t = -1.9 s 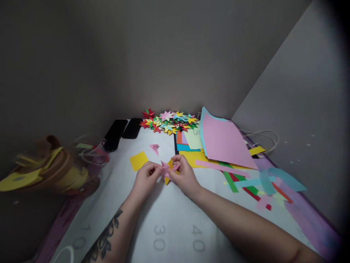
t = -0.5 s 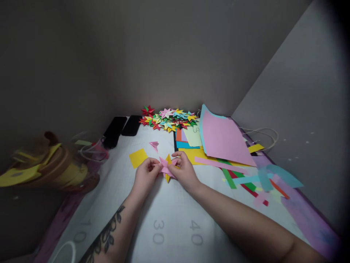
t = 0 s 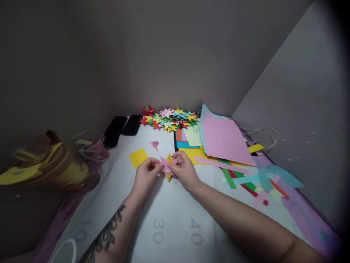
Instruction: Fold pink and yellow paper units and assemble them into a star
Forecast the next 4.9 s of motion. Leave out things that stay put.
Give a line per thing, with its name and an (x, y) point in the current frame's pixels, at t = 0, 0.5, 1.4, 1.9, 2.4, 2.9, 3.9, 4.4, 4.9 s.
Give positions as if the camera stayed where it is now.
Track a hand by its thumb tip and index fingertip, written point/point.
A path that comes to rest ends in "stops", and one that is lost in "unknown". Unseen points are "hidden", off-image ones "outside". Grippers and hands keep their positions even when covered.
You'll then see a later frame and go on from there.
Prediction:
pink and yellow paper star: (167, 167) (168, 167) (163, 169) (165, 168) (168, 165) (173, 163) (173, 160) (170, 163) (168, 166)
folded pink paper unit: (154, 145) (154, 145) (154, 145) (154, 145) (154, 145) (154, 146) (168, 167) (163, 166) (163, 165)
left hand: (163, 164)/(161, 165) (162, 164)/(161, 168) (162, 165)/(155, 157) (163, 166)/(156, 158) (152, 147)/(151, 150) (156, 145)/(154, 141) (167, 163)/(163, 163) (165, 165)/(159, 164) (165, 165)/(159, 165)
right hand: (169, 164)/(173, 158) (169, 166)/(172, 159) (165, 168)/(169, 158) (166, 166)/(170, 158) (171, 164)/(174, 155) (176, 162)/(179, 154) (175, 160)/(178, 154) (173, 162)/(176, 156) (170, 165)/(174, 158)

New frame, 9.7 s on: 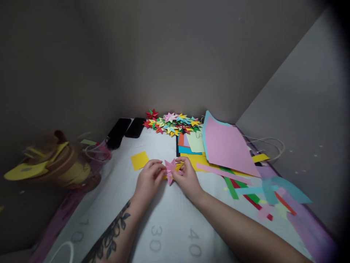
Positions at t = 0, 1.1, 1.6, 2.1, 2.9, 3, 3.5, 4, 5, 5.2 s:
left hand: (163, 170)/(166, 171) (164, 170)/(167, 167) (164, 167)/(164, 175) (164, 168)/(161, 172) (166, 169)/(160, 168) (166, 169)/(161, 168) (166, 172)/(164, 178) (164, 171)/(162, 177) (166, 171)/(161, 172) (166, 175)/(161, 171)

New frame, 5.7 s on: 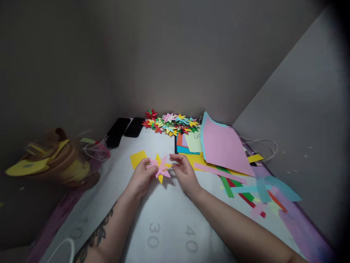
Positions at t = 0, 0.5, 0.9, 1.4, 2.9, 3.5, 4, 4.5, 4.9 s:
pink and yellow paper star: (161, 168) (165, 175) (170, 163) (166, 169) (167, 173) (169, 169) (170, 168) (167, 172) (165, 173)
left hand: (159, 169)/(156, 164) (162, 168)/(160, 166) (163, 165)/(160, 162) (166, 171)/(162, 164) (169, 173)/(165, 171) (166, 173)/(168, 174) (165, 172)/(168, 171) (168, 169)/(158, 160) (166, 170)/(160, 162)
right hand: (175, 167)/(173, 158) (172, 172)/(164, 173) (172, 165)/(172, 164) (169, 171)/(169, 172) (171, 168)/(171, 166) (169, 164)/(172, 162) (170, 165)/(172, 162) (171, 167)/(174, 159) (167, 174)/(168, 161)

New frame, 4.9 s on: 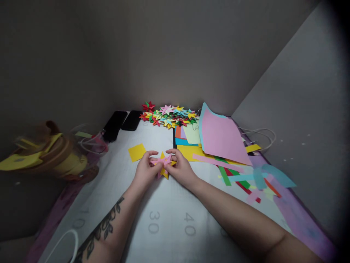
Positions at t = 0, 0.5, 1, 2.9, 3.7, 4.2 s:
pink and yellow paper star: (164, 164) (164, 162) (165, 164) (156, 152) (157, 158) (156, 157)
left hand: (164, 162)/(158, 154) (163, 161)/(157, 154) (164, 163)/(158, 155) (156, 158)/(152, 148) (157, 157)/(154, 155) (156, 155)/(155, 154)
right hand: (165, 166)/(166, 153) (165, 164)/(169, 154) (167, 159)/(173, 152) (150, 184)/(146, 181) (165, 158)/(167, 152) (165, 160)/(163, 156)

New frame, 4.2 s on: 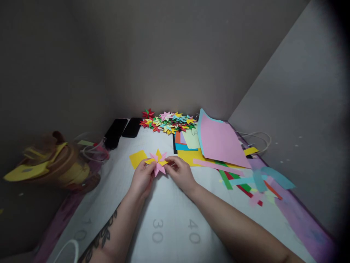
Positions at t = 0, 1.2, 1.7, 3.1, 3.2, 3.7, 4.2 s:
left hand: (159, 161)/(157, 160) (162, 166)/(156, 160) (161, 165)/(157, 160) (163, 165)/(154, 155) (165, 167)/(155, 154) (162, 168)/(158, 154) (160, 167)/(157, 155)
right hand: (167, 166)/(165, 162) (166, 165)/(170, 159) (163, 166)/(167, 161) (166, 164)/(169, 155) (166, 164)/(170, 156) (166, 167)/(165, 165) (167, 166)/(165, 166)

